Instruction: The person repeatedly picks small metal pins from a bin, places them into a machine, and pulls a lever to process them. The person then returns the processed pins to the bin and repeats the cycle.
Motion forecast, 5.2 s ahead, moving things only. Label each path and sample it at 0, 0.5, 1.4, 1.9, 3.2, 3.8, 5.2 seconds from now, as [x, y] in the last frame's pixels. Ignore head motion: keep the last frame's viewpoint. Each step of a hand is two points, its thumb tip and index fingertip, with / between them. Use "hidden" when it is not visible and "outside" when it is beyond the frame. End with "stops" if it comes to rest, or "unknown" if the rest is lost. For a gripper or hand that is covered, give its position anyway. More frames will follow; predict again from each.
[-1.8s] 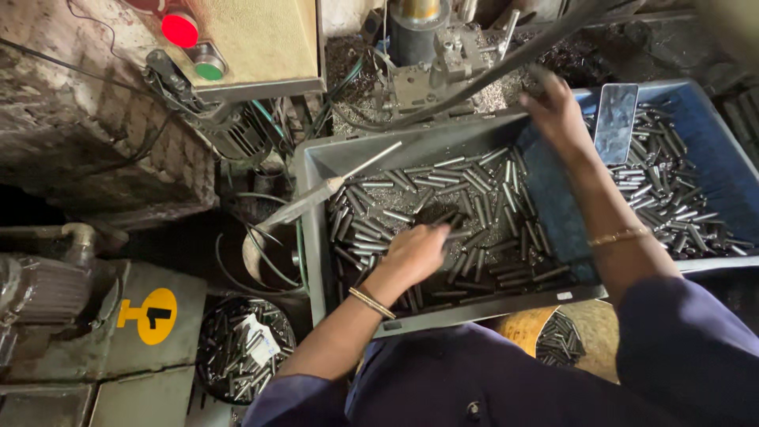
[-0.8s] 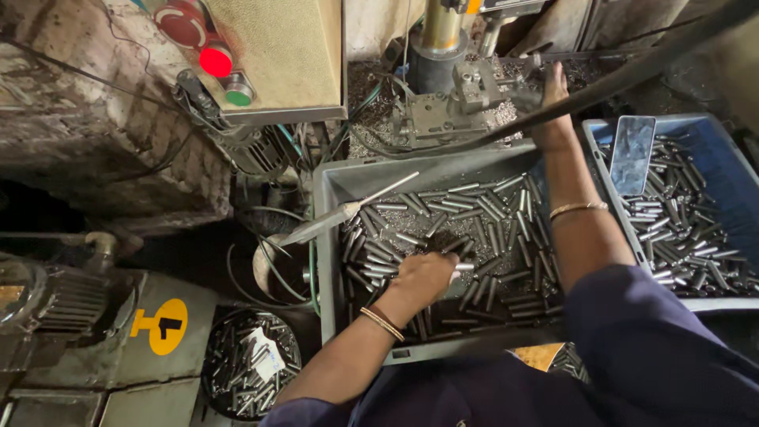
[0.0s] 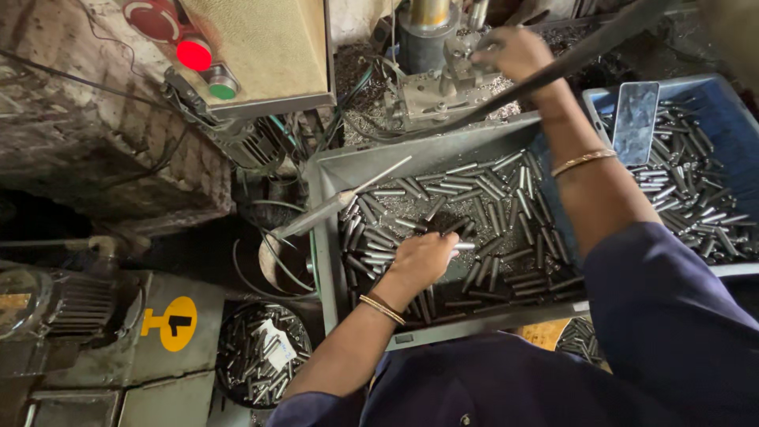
steel vise handle: [515, 44] [513, 48] [513, 48] hidden [518, 53] [526, 39] [529, 70]
handful of metal pins: [453, 235] [449, 228] [454, 238] [445, 234] [446, 227] [439, 211] hidden
left hand: [456, 252]/[452, 247] [440, 243]/[447, 237] [467, 240]/[472, 221] [452, 243]/[451, 234] [451, 244]/[456, 226] [448, 234]/[453, 215] [294, 153]/[288, 137]
right hand: [473, 54]/[477, 49] [543, 78]/[540, 83] [547, 241]/[543, 211] [489, 68]/[508, 41] outside/[538, 3] [559, 3]/[522, 23] [522, 140]/[531, 88]

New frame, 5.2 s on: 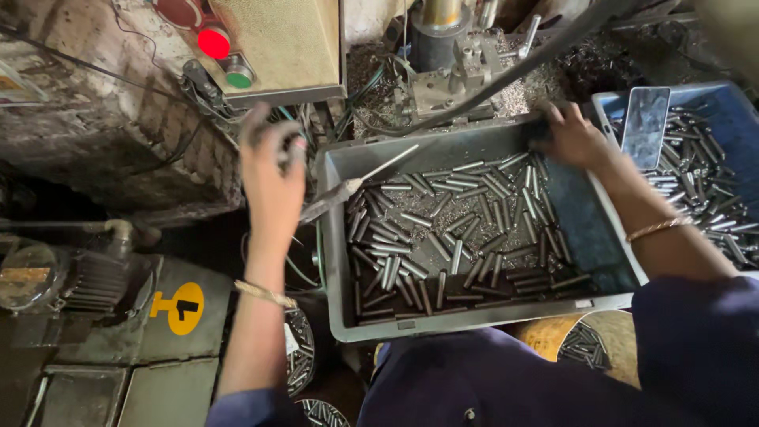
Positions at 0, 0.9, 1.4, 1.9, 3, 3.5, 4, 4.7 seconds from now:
steel vise handle: [529, 36] [529, 36] [529, 36] [529, 36] [529, 36] [518, 40] [513, 40] [520, 41]
handful of metal pins: hidden hidden [394, 238] [391, 237] [444, 223] [447, 229] stops
left hand: [302, 144]/[297, 129] [403, 201]/[402, 180] [396, 273]/[396, 232] [396, 274]/[395, 226] [443, 246]/[432, 222] [447, 245]/[440, 220] [439, 247]/[446, 229] [435, 245]/[447, 230]
right hand: [528, 141]/[538, 90] [537, 139]/[550, 100] [542, 136]/[550, 100] [545, 136]/[554, 102] [542, 129]/[553, 95] [524, 7]/[519, 8] [583, 3]/[552, 31] outside

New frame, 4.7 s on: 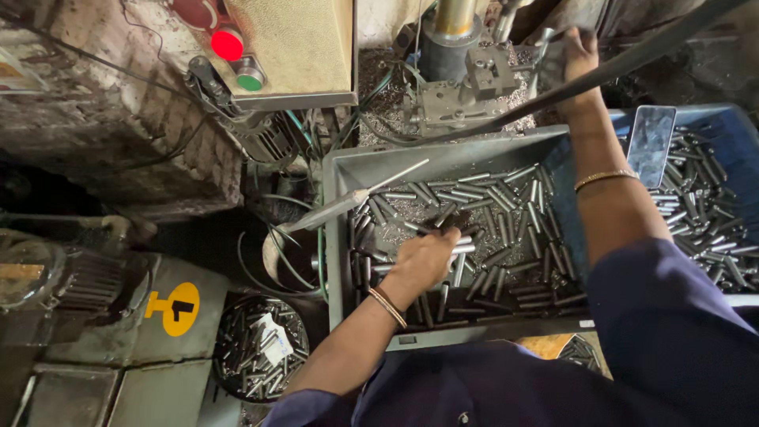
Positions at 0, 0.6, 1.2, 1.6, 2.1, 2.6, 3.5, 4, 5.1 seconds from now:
steel vise handle: [538, 57] [545, 63] [545, 63] [545, 63] [545, 63] [545, 63] [539, 63] [550, 71] [531, 49]
handful of metal pins: [455, 240] [456, 242] [467, 237] [455, 239] [454, 242] [452, 232] [449, 226] [446, 222] [457, 237]
single metal pin: hidden hidden [477, 244] [471, 245] [509, 69] hidden hidden hidden hidden
left hand: [437, 254]/[449, 240] [439, 257]/[452, 233] [478, 260]/[476, 235] [472, 260]/[469, 228] [457, 257]/[451, 234] [449, 258]/[459, 233] [446, 252]/[457, 226] [434, 246]/[455, 219] [456, 248]/[467, 214]
right hand: [573, 11]/[569, 12] [551, 52]/[547, 62] [718, 350]/[722, 344] [510, 268]/[511, 232] [523, 81]/[522, 60] [505, 57]/[506, 53] [574, 20]/[569, 17] [541, 74]/[540, 58] [519, 38]/[570, 3]

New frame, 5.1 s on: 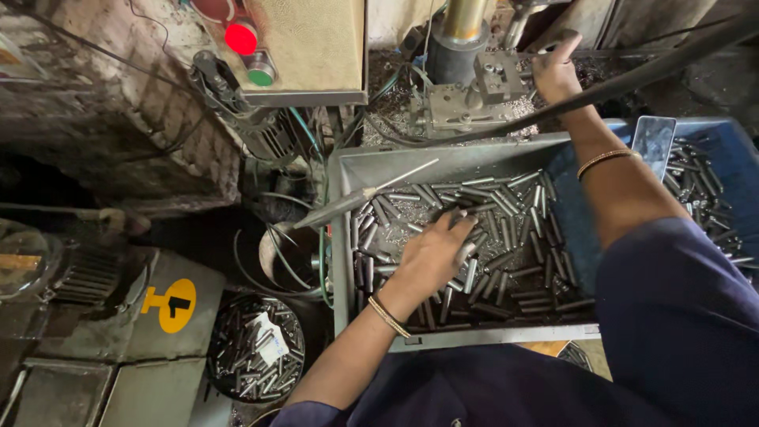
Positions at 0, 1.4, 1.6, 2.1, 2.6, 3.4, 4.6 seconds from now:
steel vise handle: [540, 56] hidden hidden hidden hidden [554, 67] [558, 61]
left hand: [459, 251]/[471, 217] [360, 163]/[357, 152] [466, 259]/[458, 230] [432, 309]/[447, 259] [442, 304]/[459, 272] [435, 285]/[458, 271] [444, 291]/[462, 289]
right hand: [525, 45]/[576, 12] [561, 168]/[587, 126] [561, 169]/[587, 128] [563, 170]/[587, 131] [564, 169]/[589, 129] [562, 170]/[586, 131] [594, 24]/[562, 22]

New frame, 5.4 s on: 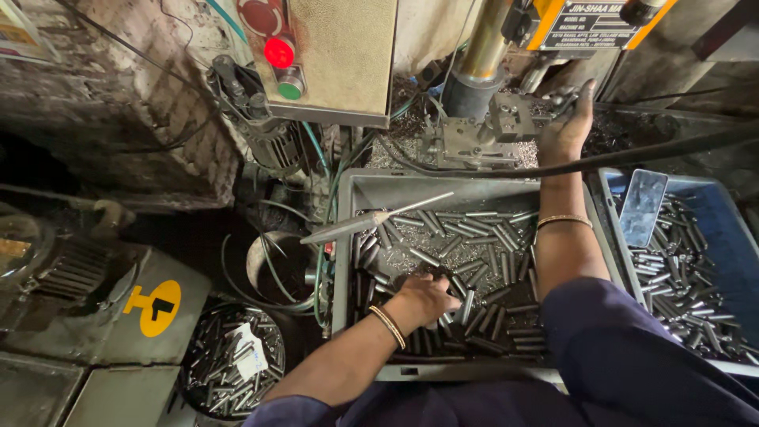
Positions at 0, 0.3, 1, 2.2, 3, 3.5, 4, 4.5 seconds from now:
steel vise handle: [562, 108] [563, 110] [556, 119] [553, 121] [555, 119] [555, 119] [562, 106] [552, 130]
left hand: [431, 323]/[452, 311] [450, 309]/[458, 307] [438, 318]/[460, 305] [445, 305]/[456, 305] [428, 323]/[453, 304] [428, 323]/[452, 301] [423, 324]/[447, 301] [418, 313]/[442, 293]
right hand: [602, 74]/[578, 82] [597, 71]/[574, 86] [576, 81]/[572, 85] [616, 69]/[603, 79] [595, 83]/[586, 91] [585, 93]/[568, 94] [550, 107]/[554, 100] [711, 326]/[701, 322]

